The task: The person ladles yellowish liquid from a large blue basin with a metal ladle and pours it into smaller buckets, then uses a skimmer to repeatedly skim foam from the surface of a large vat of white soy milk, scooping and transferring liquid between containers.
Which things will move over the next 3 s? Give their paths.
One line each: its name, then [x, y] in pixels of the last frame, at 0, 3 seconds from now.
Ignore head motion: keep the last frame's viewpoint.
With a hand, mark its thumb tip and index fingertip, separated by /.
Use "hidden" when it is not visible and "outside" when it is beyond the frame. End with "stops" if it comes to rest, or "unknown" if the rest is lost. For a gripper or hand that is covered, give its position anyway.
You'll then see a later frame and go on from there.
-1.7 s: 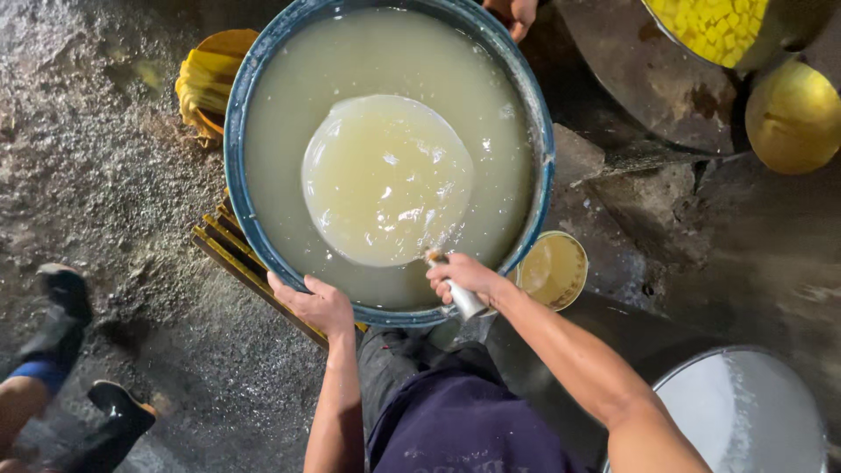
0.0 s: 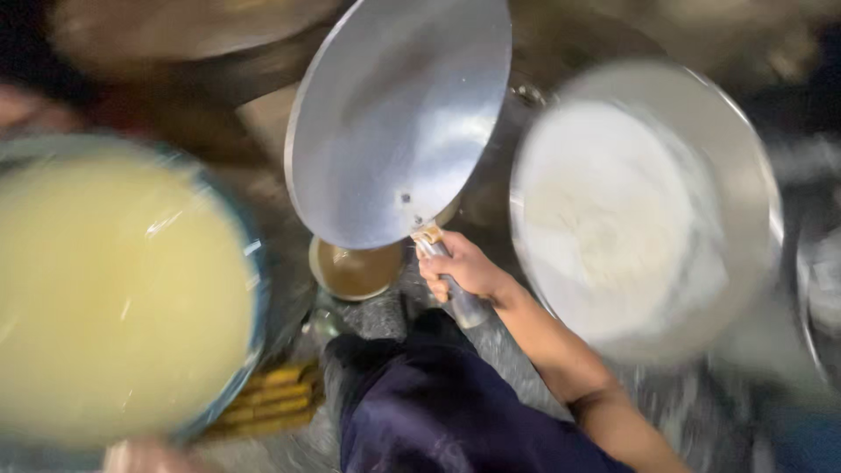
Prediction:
large metal ladle with a short handle: [402, 138] [76, 202]
right hand: [426, 263]/[425, 255] [227, 248]/[235, 231]

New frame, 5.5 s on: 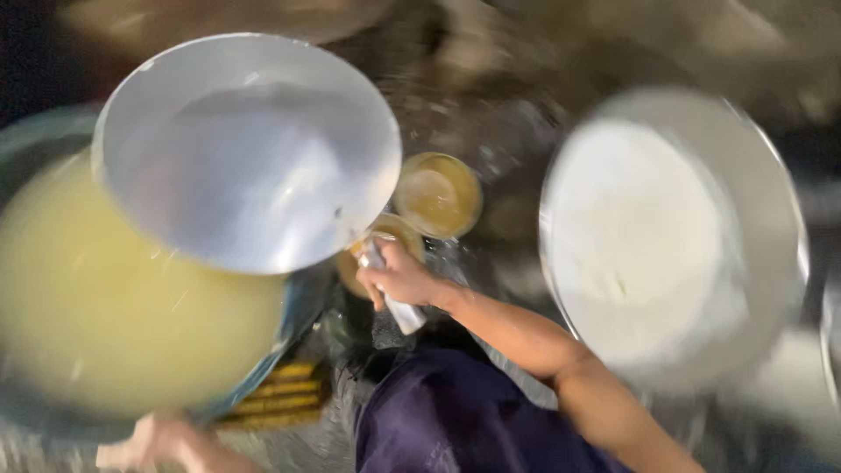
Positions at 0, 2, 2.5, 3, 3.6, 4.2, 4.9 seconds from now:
large metal ladle with a short handle: [263, 168] [622, 230] [662, 207] [799, 307] [715, 206] [622, 152] [568, 162]
left hand: [120, 426]/[73, 458] [296, 329]/[279, 326] [351, 339]/[349, 339] [363, 403]/[362, 389] [451, 321]/[434, 317] [447, 374]/[422, 378] [460, 350]/[437, 345]
right hand: [360, 272]/[360, 269] [563, 293]/[565, 299] [632, 308]/[624, 307] [712, 345]/[741, 339] [679, 247]/[697, 249] [616, 191]/[631, 186] [572, 197]/[580, 189]

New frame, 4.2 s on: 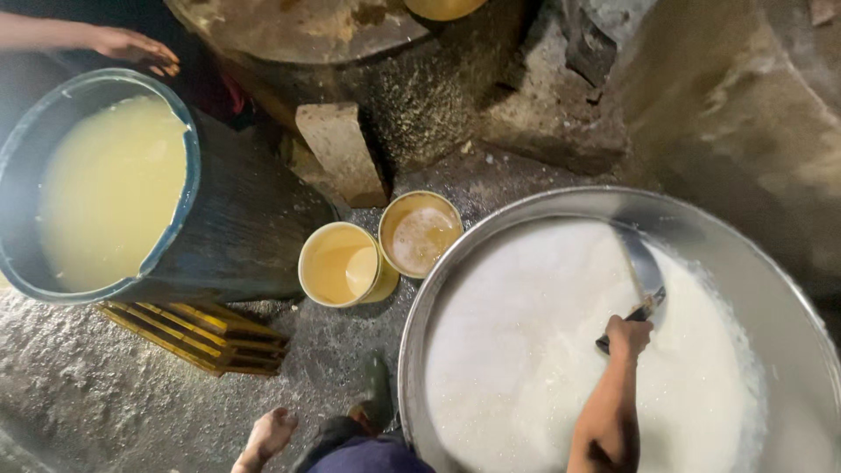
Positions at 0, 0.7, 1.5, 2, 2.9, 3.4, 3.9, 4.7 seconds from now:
large metal ladle with a short handle: [644, 273] [557, 257] [557, 369] [583, 463] [701, 347] [624, 274] [571, 272] [566, 378]
left hand: [306, 408]/[291, 399] [329, 391]/[319, 376] [328, 362]/[325, 359] [340, 359]/[342, 358] [454, 317]/[433, 268] [444, 317]/[425, 271] [439, 318]/[423, 271] [446, 318]/[435, 266]
right hand: [616, 316]/[646, 321] [546, 297]/[565, 294] [536, 401]/[560, 404] outside [627, 384]/[651, 398] [602, 304]/[630, 304] [566, 288]/[580, 285] [544, 402]/[564, 410]

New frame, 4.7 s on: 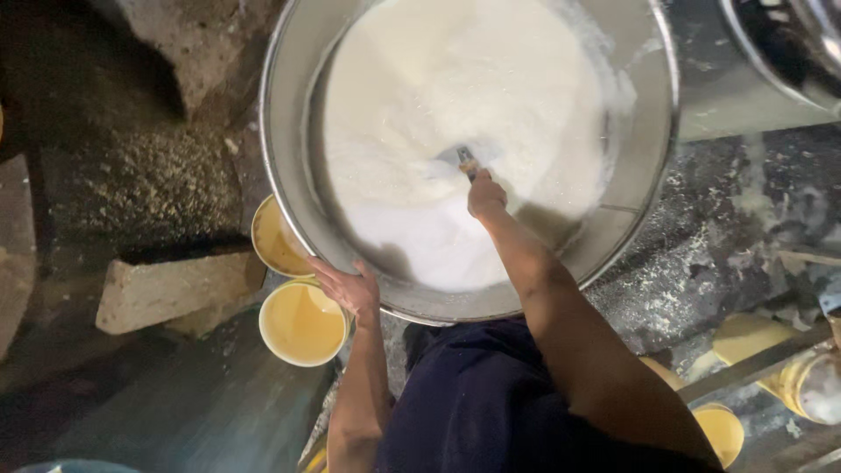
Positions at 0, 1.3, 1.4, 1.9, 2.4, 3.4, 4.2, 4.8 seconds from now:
large metal ladle with a short handle: [460, 158] [367, 76] [371, 72] [390, 60] [491, 71] [577, 145] [505, 111] [386, 101]
left hand: [355, 254]/[295, 248] [351, 253]/[296, 251] [349, 252]/[296, 250] [349, 268]/[296, 265] [349, 268]/[298, 266] [352, 263]/[301, 263] [354, 268]/[303, 266] [351, 258]/[298, 253]
right hand: [473, 186]/[487, 171] [418, 107]/[412, 91] [411, 87]/[408, 79] [436, 63]/[439, 53] [489, 83]/[503, 64] [549, 175]/[556, 178] [488, 148]/[493, 154] [403, 140]/[423, 110]

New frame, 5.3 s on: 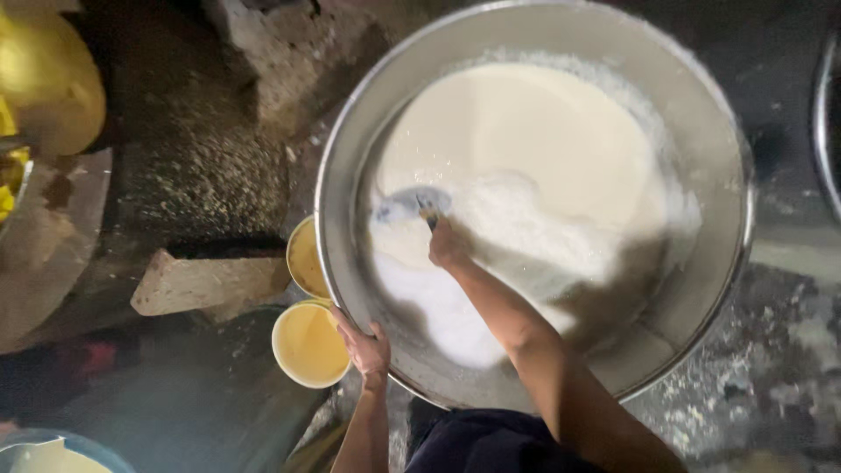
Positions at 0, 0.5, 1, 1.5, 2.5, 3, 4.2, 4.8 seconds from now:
large metal ladle with a short handle: [417, 205] [449, 247] [532, 295] [609, 341] [705, 275] [622, 194] [567, 246] [475, 194]
right hand: [433, 240]/[440, 215] [468, 289]/[476, 266] [549, 334]/[560, 317] [662, 395]/[662, 375] [813, 382]/outside [613, 246]/[636, 244] [536, 285]/[541, 290] [478, 238]/[493, 232]

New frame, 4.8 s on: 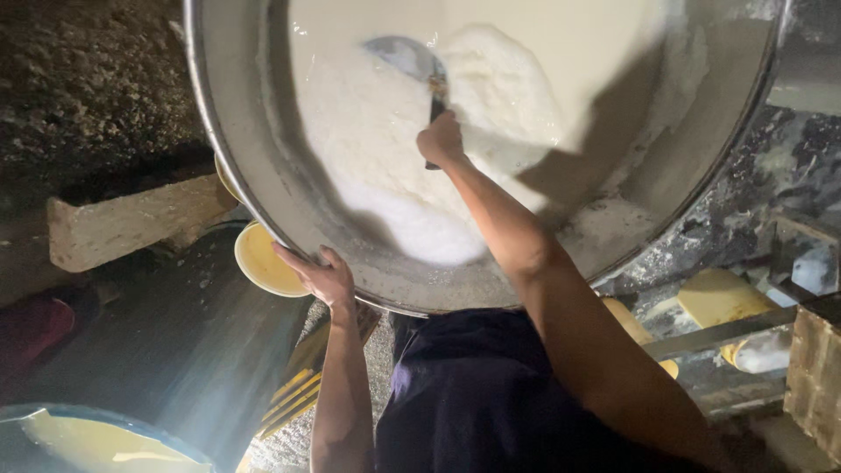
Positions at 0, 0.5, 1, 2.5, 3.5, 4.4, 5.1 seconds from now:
large metal ladle with a short handle: [414, 63] [360, 117] [412, 178] [772, 376] [583, 133] [495, 100] [367, 93]
left hand: [318, 241]/[257, 236] [318, 238]/[251, 232] [318, 242]/[252, 227] [332, 217]/[264, 211] [322, 245]/[258, 228] [330, 238]/[265, 227] [321, 245]/[260, 227]
right hand: [426, 125]/[444, 112] [380, 165]/[392, 131] [439, 222]/[449, 199] outside [540, 171]/[556, 179] [469, 141]/[485, 146] [389, 138]/[402, 120]

